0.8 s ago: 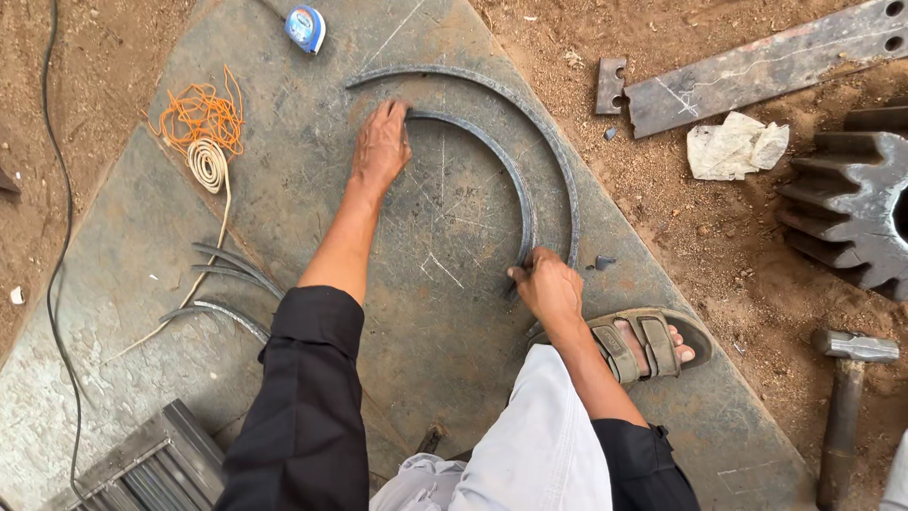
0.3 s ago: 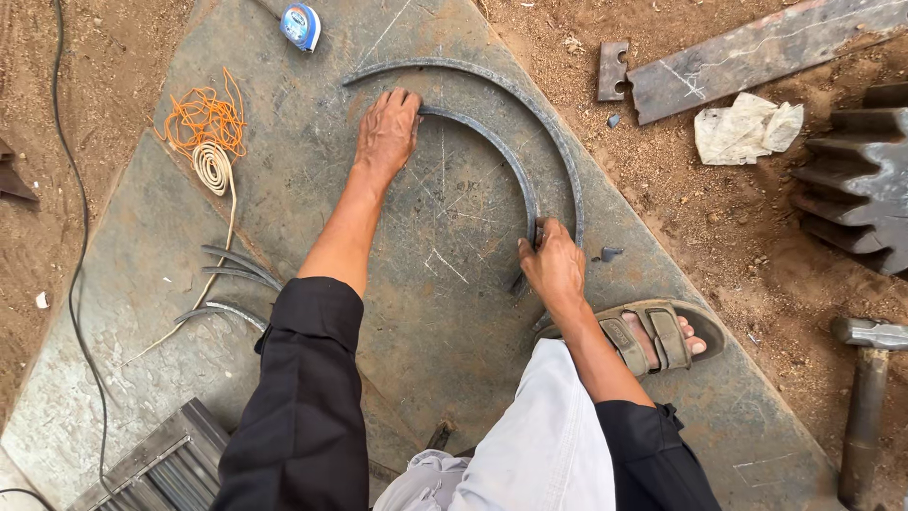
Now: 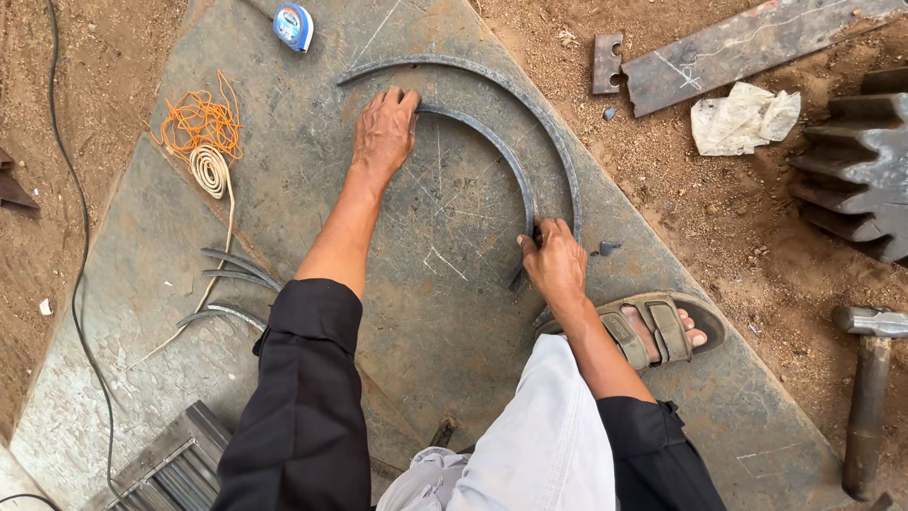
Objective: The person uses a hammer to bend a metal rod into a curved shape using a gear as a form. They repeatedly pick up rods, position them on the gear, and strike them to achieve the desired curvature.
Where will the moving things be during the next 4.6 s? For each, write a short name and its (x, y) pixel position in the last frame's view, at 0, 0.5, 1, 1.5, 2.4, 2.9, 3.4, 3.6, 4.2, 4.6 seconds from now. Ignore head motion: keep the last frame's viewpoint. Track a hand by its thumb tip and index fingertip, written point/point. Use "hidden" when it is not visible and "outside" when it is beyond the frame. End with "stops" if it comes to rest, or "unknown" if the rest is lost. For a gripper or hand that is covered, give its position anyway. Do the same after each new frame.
smaller curved metal rod: (505, 150) (501, 154) (510, 155) (508, 159) (510, 161) (515, 163) (496, 133) (508, 137) (511, 151) (513, 155)
left hand: (411, 119)/(410, 104) (404, 117)/(405, 108) (425, 119)/(425, 100) (405, 120)/(415, 113) (418, 123)/(416, 110) (415, 119)/(414, 104) (358, 124)/(363, 104) (383, 129)/(378, 109) (404, 118)/(401, 103) (410, 116)/(412, 105)
right hand: (522, 238)/(537, 222) (524, 236)/(534, 222) (528, 237)/(539, 222) (528, 237)/(538, 221) (531, 238)/(538, 221) (542, 242)/(541, 218) (538, 234)/(545, 211) (541, 232)/(546, 210) (527, 236)/(539, 222) (527, 239)/(540, 227)

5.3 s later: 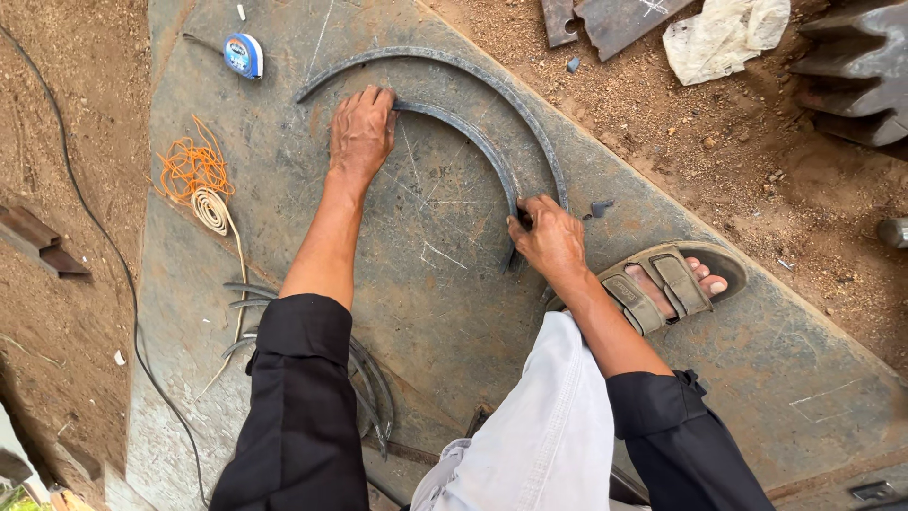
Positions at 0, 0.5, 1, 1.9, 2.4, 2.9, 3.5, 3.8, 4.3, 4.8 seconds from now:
smaller curved metal rod: (482, 142) (484, 144) (479, 143) (470, 134) (467, 132) (467, 134) (467, 132) (467, 123) (476, 122) (476, 132)
left hand: (392, 113)/(389, 99) (392, 110)/(390, 97) (390, 115)/(388, 100) (381, 119)/(374, 108) (378, 116)/(371, 106) (376, 120)/(370, 108) (378, 120)/(371, 107) (360, 133)/(334, 108) (360, 122)/(360, 88) (418, 119)/(414, 97)
right hand: (511, 220)/(521, 206) (513, 220)/(523, 205) (512, 218)/(520, 205) (513, 220)/(524, 203) (512, 219)/(520, 204) (513, 218)/(521, 206) (510, 217)/(519, 204) (621, 201)/(628, 185) (883, 273)/(899, 263) (850, 282)/(907, 268)

